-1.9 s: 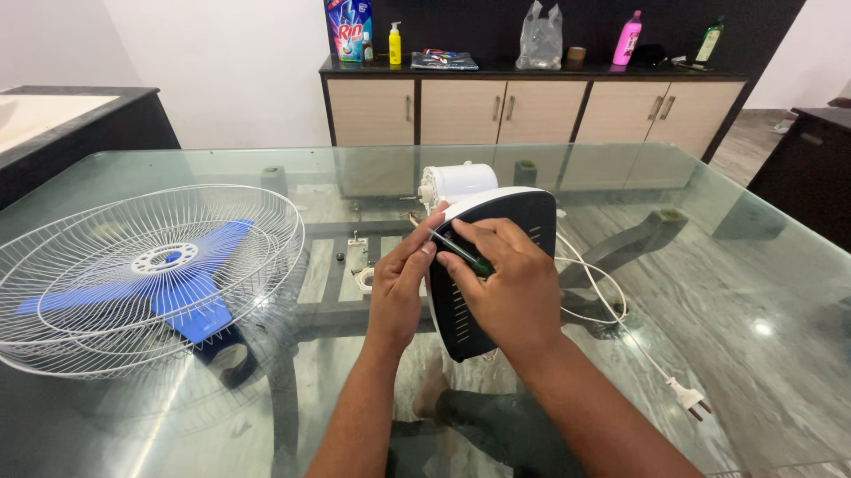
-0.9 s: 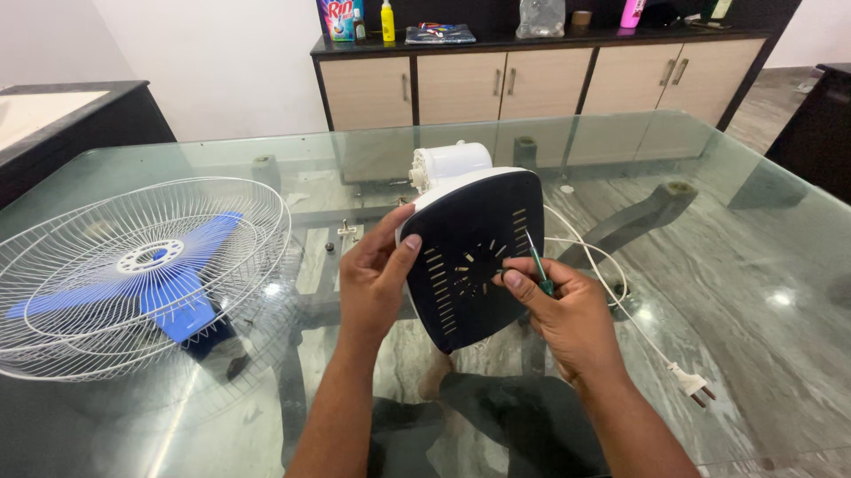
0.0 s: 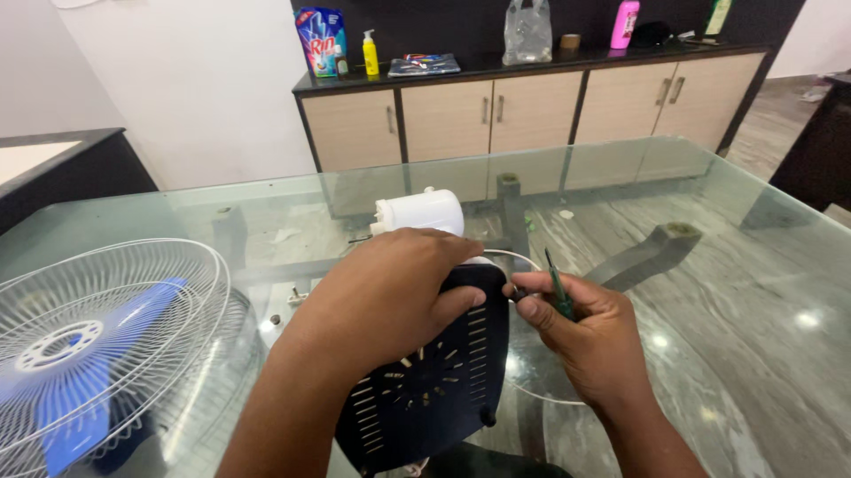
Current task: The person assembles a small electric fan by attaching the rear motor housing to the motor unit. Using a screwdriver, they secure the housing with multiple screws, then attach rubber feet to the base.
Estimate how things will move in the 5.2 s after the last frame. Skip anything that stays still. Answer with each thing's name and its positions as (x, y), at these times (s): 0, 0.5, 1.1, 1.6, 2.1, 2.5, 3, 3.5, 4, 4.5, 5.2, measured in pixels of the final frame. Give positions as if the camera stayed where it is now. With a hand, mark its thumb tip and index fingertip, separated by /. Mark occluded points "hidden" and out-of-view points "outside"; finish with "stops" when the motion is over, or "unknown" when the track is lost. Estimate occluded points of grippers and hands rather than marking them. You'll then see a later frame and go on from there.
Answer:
white fan body with black base: (425, 345) (426, 349) (418, 360) (426, 361) (428, 366) (415, 345) (391, 305) (386, 305) stops
green screwdriver: (560, 288) (561, 313) (559, 332) (552, 327) (569, 318) (524, 282) (463, 214) (508, 256) (493, 264) stops
black rubber foot with screw: (516, 293) (517, 318) (507, 321) (507, 317) (510, 306) (483, 280) (426, 237) (424, 237) (426, 242) (428, 239) (432, 236)
left hand: (472, 300)/(474, 263) (459, 291)/(477, 261) (464, 299)/(482, 266) (474, 304)/(496, 270) (479, 305)/(503, 269) (463, 293)/(482, 254) (411, 245)/(424, 207) (410, 243)/(422, 210) (413, 248)/(423, 216) (414, 245)/(426, 213) (420, 244)/(429, 212)
right hand: (524, 299)/(516, 280) (519, 327)/(521, 307) (518, 333)/(519, 314) (510, 326)/(513, 303) (514, 315)/(533, 269) (484, 281)/(477, 257) (428, 236)/(430, 217) (498, 259)/(496, 249) (481, 274)/(485, 255) (484, 275)/(490, 257) (477, 271)/(484, 250)

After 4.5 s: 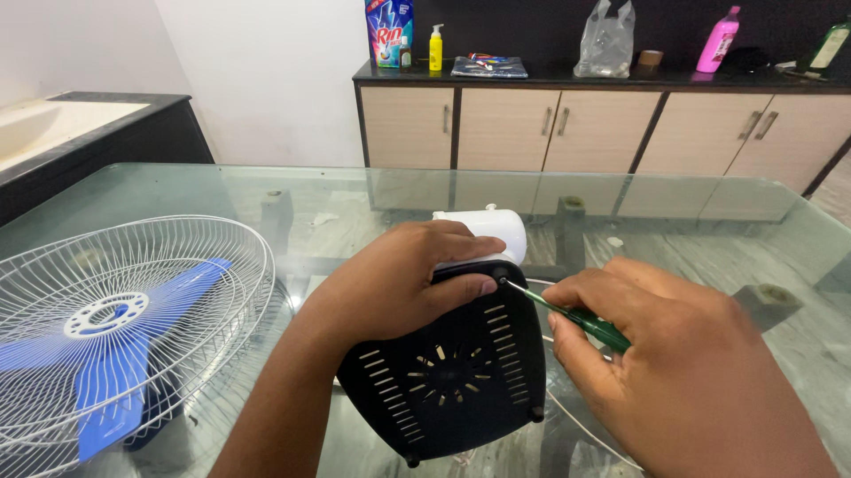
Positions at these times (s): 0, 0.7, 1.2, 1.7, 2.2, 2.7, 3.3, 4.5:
green screwdriver: (572, 316) (569, 315) (549, 300) (539, 291) (558, 308) (544, 297) (554, 312) (577, 322)
right hand: (561, 330)/(567, 308) (553, 324)/(562, 300) (555, 312)/(573, 303) (557, 317)/(556, 301) (564, 335)/(568, 306) (553, 318)/(556, 299) (549, 327)/(551, 303) (567, 318)/(575, 322)

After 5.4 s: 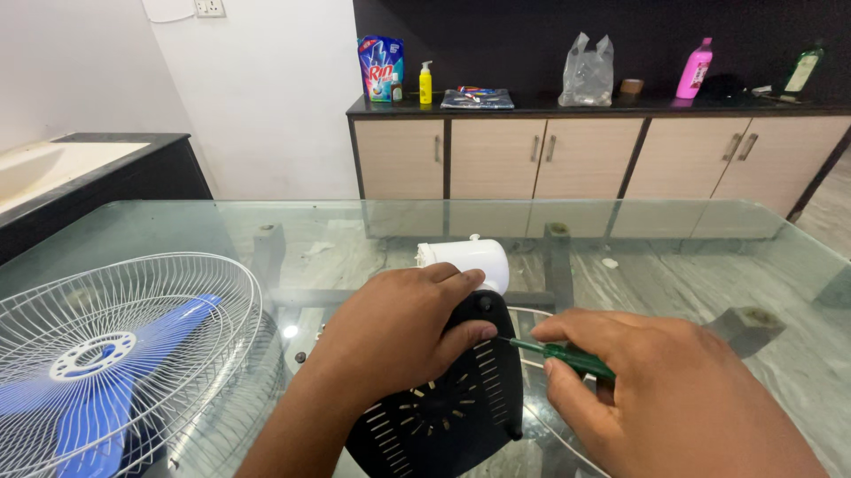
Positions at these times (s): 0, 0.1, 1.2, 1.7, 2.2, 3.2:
white fan body with black base: (441, 382) (437, 373) (439, 383) (437, 381) (435, 380) (427, 371)
green screwdriver: (558, 352) (562, 351) (543, 339) (543, 337) (540, 335) (600, 325)
black rubber foot with screw: (485, 304) (484, 299) (486, 309) (487, 306) (488, 306) (524, 300)
left hand: (484, 321)/(473, 281) (477, 323)/(473, 281) (476, 322)/(476, 286) (477, 321)/(475, 287) (477, 321)/(475, 287) (385, 227)/(384, 234)
right hand: (546, 364)/(545, 328) (560, 367)/(568, 346) (543, 336)/(561, 333) (552, 341)/(568, 339) (552, 344)/(565, 351) (597, 322)/(599, 320)

